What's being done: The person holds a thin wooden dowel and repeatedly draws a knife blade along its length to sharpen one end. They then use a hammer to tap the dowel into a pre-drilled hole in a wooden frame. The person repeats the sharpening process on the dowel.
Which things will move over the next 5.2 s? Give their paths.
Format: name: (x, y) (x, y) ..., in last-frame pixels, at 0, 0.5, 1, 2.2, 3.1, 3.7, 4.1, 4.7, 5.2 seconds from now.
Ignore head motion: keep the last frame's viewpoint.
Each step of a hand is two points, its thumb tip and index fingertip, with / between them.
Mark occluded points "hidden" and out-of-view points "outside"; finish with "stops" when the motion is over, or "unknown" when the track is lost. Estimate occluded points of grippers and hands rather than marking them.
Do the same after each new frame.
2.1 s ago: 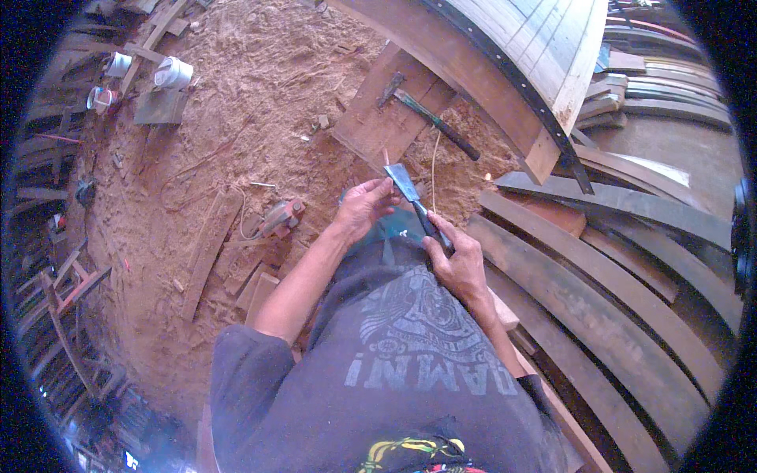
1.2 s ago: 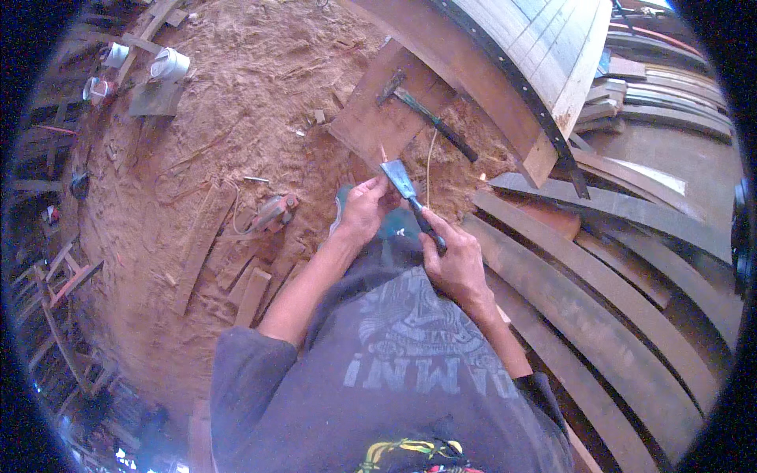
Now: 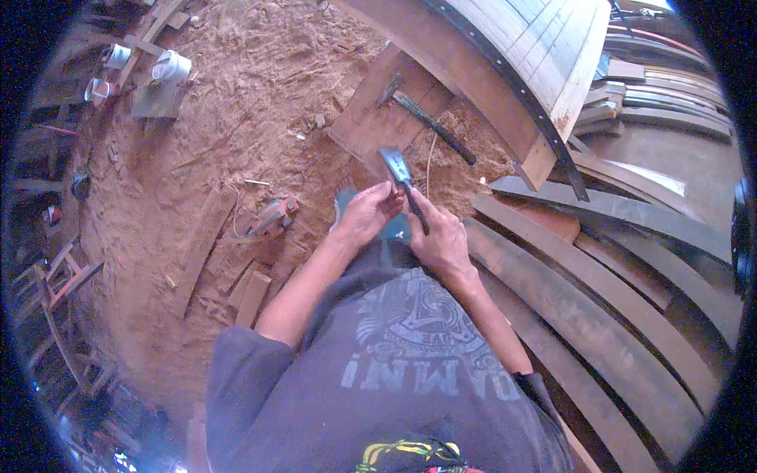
metal chisel with dark handle: (408, 190) (414, 204) (440, 164) (468, 160) (415, 202) (409, 198) (418, 203) (419, 194) (420, 191)
thin wooden dowel: (392, 175) (390, 171) (392, 176) (389, 186) (387, 169) (382, 159) (390, 167) (394, 176) (393, 182)
left hand: (385, 180)/(395, 183) (389, 178)/(398, 181) (393, 199)/(400, 193) (383, 206)/(388, 214) (387, 175)/(399, 183) (382, 172)/(392, 180) (386, 174)/(397, 181) (392, 178)/(401, 187) (386, 181)/(394, 185)
right hand: (414, 216)/(416, 189) (418, 225)/(418, 195) (421, 207)/(428, 203) (447, 206)/(461, 195) (426, 240)/(427, 214) (420, 234)/(421, 209) (429, 235)/(430, 211) (430, 226)/(431, 204) (429, 221)/(430, 195)

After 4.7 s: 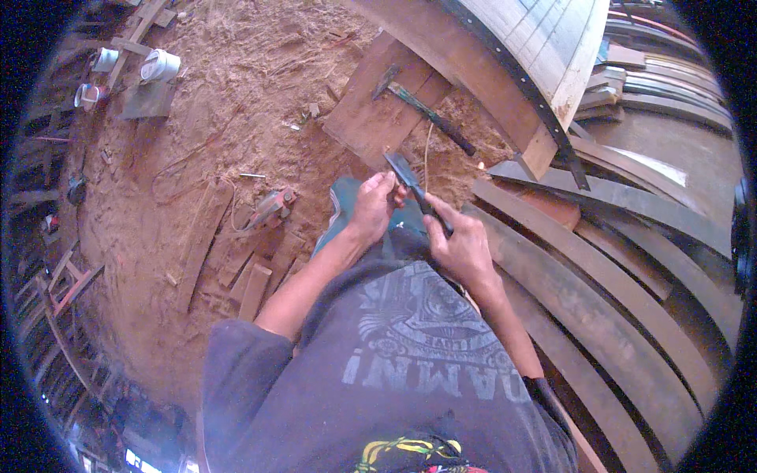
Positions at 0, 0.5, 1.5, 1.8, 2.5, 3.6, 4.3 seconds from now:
metal chisel with dark handle: (418, 192) (418, 188) (417, 212) (416, 205) (417, 200) (410, 194) (414, 194)
right hand: (429, 224)/(430, 201) (428, 218)/(429, 192) (424, 240)/(424, 215) (422, 226)/(420, 202) (429, 233)/(428, 204) (419, 229)/(418, 203) (422, 222)/(422, 194)

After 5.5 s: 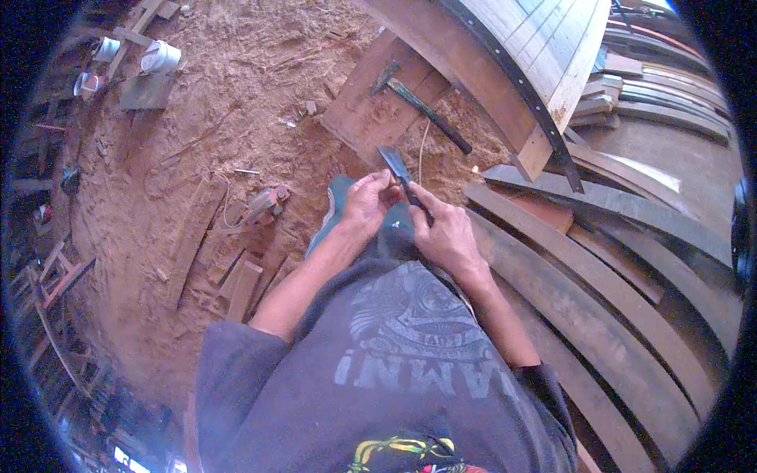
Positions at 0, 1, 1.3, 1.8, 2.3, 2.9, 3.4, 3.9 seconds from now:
metal chisel with dark handle: (406, 186) (411, 195) (407, 190) (431, 161) (410, 133) (413, 201) (416, 207) (417, 200)
thin wooden dowel: (390, 173) (386, 168) (388, 174) (384, 175) (394, 203) (382, 166) stops
left hand: (384, 174)/(391, 176) (387, 177)/(391, 182) (387, 176)/(390, 184) (385, 195)/(380, 195) (387, 209)/(393, 213) (378, 173)/(386, 176) stops
right hand: (418, 217)/(417, 192) (419, 229)/(417, 201) (413, 219)/(411, 193) (425, 204)/(434, 205) (399, 180)/(410, 171) (422, 233)/(423, 205) (428, 235)/(428, 209) (430, 228)/(428, 204)

